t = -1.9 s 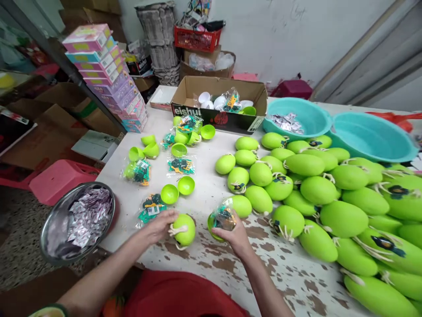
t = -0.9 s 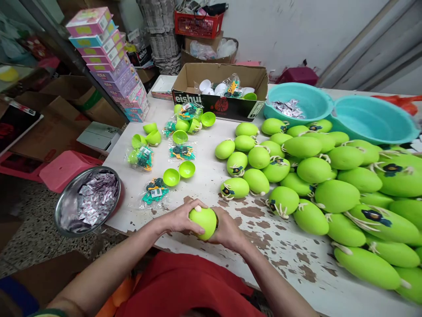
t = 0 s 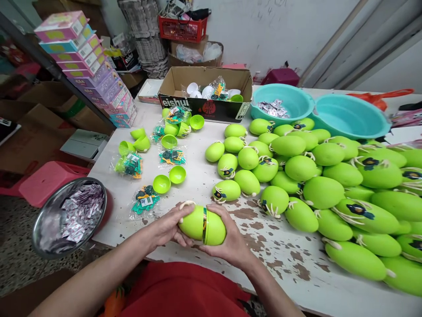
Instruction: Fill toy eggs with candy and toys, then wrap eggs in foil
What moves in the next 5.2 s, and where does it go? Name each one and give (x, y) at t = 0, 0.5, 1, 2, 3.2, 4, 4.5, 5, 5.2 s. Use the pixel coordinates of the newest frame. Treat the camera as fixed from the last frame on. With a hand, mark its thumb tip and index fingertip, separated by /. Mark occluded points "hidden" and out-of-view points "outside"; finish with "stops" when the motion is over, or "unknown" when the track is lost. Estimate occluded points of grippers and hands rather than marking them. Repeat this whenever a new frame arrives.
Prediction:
green egg top with claw decoration: (193, 222) (198, 224) (202, 231) (204, 231) (204, 223) (197, 230) (201, 233) (199, 233) (202, 220)
green egg half shell: (215, 227) (225, 226) (224, 231) (226, 233) (225, 225) (223, 232) (223, 233) (220, 234) (221, 221)
clear bag of toy parts: (205, 225) (215, 224) hidden hidden hidden hidden hidden hidden hidden
left hand: (194, 204)/(198, 209) (203, 241)/(206, 206) (201, 251)/(212, 220) (213, 256)/(213, 216) (212, 242)/(212, 208) (203, 251)/(210, 214) (205, 254)/(211, 213) (213, 232)/(206, 213) (213, 208)/(207, 203)
right hand: (201, 246)/(208, 208) (210, 246)/(214, 206) (212, 250)/(210, 211) (215, 247)/(212, 219) (218, 228)/(212, 206) (214, 241)/(209, 210) (213, 231)/(209, 209) (210, 230)/(210, 218) (218, 223)/(213, 204)

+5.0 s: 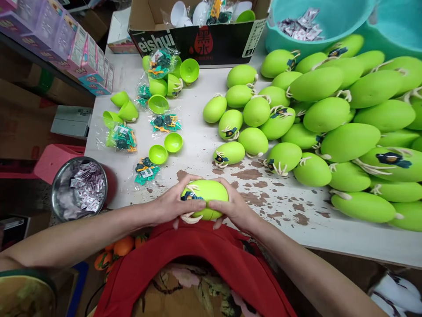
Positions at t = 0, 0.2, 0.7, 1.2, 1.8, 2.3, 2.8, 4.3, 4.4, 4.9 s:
green egg top with claw decoration: (197, 199) (200, 187) (203, 180) (206, 179) (270, 95) stops
green egg half shell: (220, 198) (220, 187) (223, 181) (223, 185) (288, 96) (281, 96) stops
clear bag of toy parts: (165, 122) (165, 122) (165, 122) (165, 122) (165, 122) (165, 122) (171, 124) (209, 185) stops
bunch of silver candy packets: hidden hidden hidden hidden hidden hidden hidden (82, 195) (79, 196) (165, 178)
left hand: (208, 201)/(203, 181) (208, 176)/(203, 170) (203, 158)/(204, 163) (211, 158)/(209, 161) (207, 153)/(201, 143) (161, 129)/(163, 124) (156, 116)/(154, 118) (89, 189)/(89, 187) (88, 186)/(90, 185) (162, 176)/(166, 180)
right hand: (206, 198)/(208, 185) (213, 191)/(211, 171) (213, 173)/(208, 170) (216, 176)/(219, 168) (260, 102)/(293, 83) (276, 100)/(298, 88) unknown

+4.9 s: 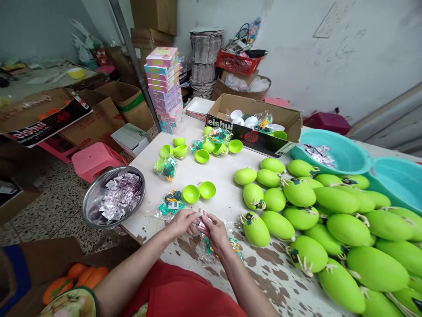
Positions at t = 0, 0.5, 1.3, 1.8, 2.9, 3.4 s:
green egg half shell: hidden (208, 147) (208, 147) (208, 147) (209, 146) (206, 165)
bunch of silver candy packets: (202, 219) (213, 197) (218, 191) (234, 192) (241, 205) (243, 208)
left hand: (199, 216)/(198, 221) (194, 186)/(194, 184) (213, 188)/(214, 188) (209, 170)/(207, 167) (215, 151)/(213, 149) (206, 172)/(206, 171)
right hand: (200, 214)/(199, 214) (212, 193)/(213, 192) (222, 186)/(221, 189) (235, 191)/(234, 196) (241, 197)/(239, 202) (242, 198)/(240, 202)

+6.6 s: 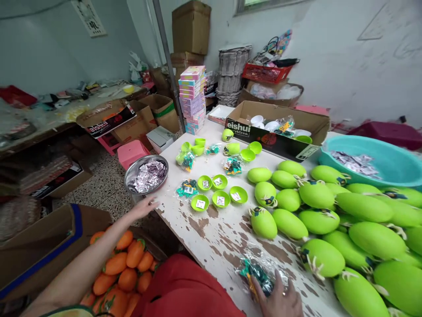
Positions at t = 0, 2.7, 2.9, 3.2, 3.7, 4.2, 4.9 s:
green egg half shell: hidden (211, 136) (215, 138) (209, 132) (197, 159) (179, 145) (180, 155)
green egg half shell: (255, 148) (255, 148) (255, 148) (255, 148) (255, 148) (254, 146) (246, 143)
left hand: (159, 197)/(156, 197) (215, 142)/(209, 142) (217, 142)/(215, 145) (208, 139)/(205, 146) (195, 167)/(193, 175) (177, 153)/(178, 159) (182, 162)/(181, 167)

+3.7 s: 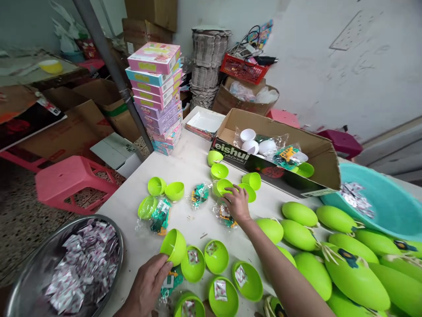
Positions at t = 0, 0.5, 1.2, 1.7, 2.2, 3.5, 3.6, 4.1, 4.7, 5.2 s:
green egg half shell: (173, 247) (132, 225) (137, 239) outside outside stops
green egg half shell: (251, 181) (249, 179) (242, 178) stops
left hand: (171, 261)/(168, 274) (129, 242)/(134, 249) (143, 249)/(142, 252) outside (104, 271)/(105, 262) outside outside outside outside outside
right hand: (222, 196)/(221, 199) (234, 182)/(246, 181) (263, 280)/(268, 265) outside outside outside outside outside outside outside

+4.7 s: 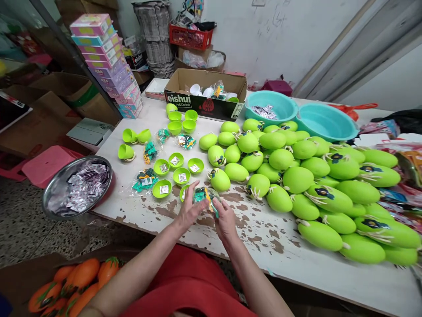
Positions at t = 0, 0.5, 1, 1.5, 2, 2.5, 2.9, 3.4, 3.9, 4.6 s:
clear bag of toy parts: (206, 200) (200, 208) (194, 203) (193, 214) (194, 203) (182, 195) (184, 215) (185, 194) (195, 211) (190, 191)
green egg half shell: (185, 194) (185, 194) (185, 194) (185, 194) (185, 194) (185, 194) (185, 194) (185, 194) (195, 207) (191, 198)
left hand: (210, 199)/(202, 185) (197, 185)/(198, 189) (193, 188)/(189, 185) (200, 214)/(195, 197) (196, 198)/(191, 191) (179, 184)/(177, 191) (183, 210)/(183, 196) (188, 186)/(189, 189) (196, 196)/(197, 200) (190, 194)/(191, 181)
right hand: (213, 199)/(210, 198) (192, 222)/(194, 202) (189, 214)/(198, 197) (197, 201)/(195, 205) (202, 189)/(193, 193) (175, 198)/(178, 185) (175, 228)/(173, 215) (188, 210)/(199, 184) (187, 223)/(190, 197) (186, 214)/(186, 180)

